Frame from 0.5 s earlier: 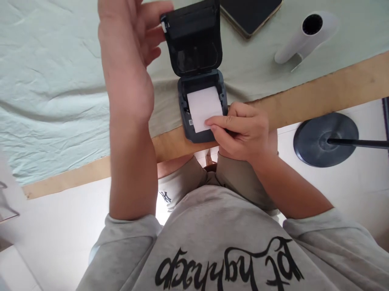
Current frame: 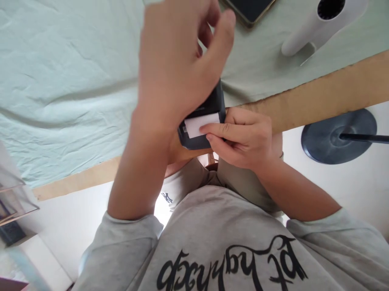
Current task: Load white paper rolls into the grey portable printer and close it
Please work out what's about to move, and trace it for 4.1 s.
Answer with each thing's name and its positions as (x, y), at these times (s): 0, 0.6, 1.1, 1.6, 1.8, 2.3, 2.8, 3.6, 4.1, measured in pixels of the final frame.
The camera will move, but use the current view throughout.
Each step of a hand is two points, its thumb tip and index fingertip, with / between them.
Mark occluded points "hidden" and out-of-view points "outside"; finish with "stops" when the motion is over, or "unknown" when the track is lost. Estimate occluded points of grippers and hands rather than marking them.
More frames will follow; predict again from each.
grey portable printer: (204, 109) (203, 133) (198, 129) (197, 113) (197, 113) (203, 108) (205, 108) (205, 106) (199, 102)
left hand: (224, 39)/(215, 47) (238, 65)/(220, 81) (236, 74)/(223, 73) unknown
right hand: (210, 131)/(201, 136) (208, 131)/(199, 130) (208, 128)/(202, 133) (226, 119)/(234, 119) (228, 111)/(231, 110) (230, 103)/(226, 69) (231, 106)/(226, 74) (220, 71)/(224, 66) (219, 76)/(217, 75)

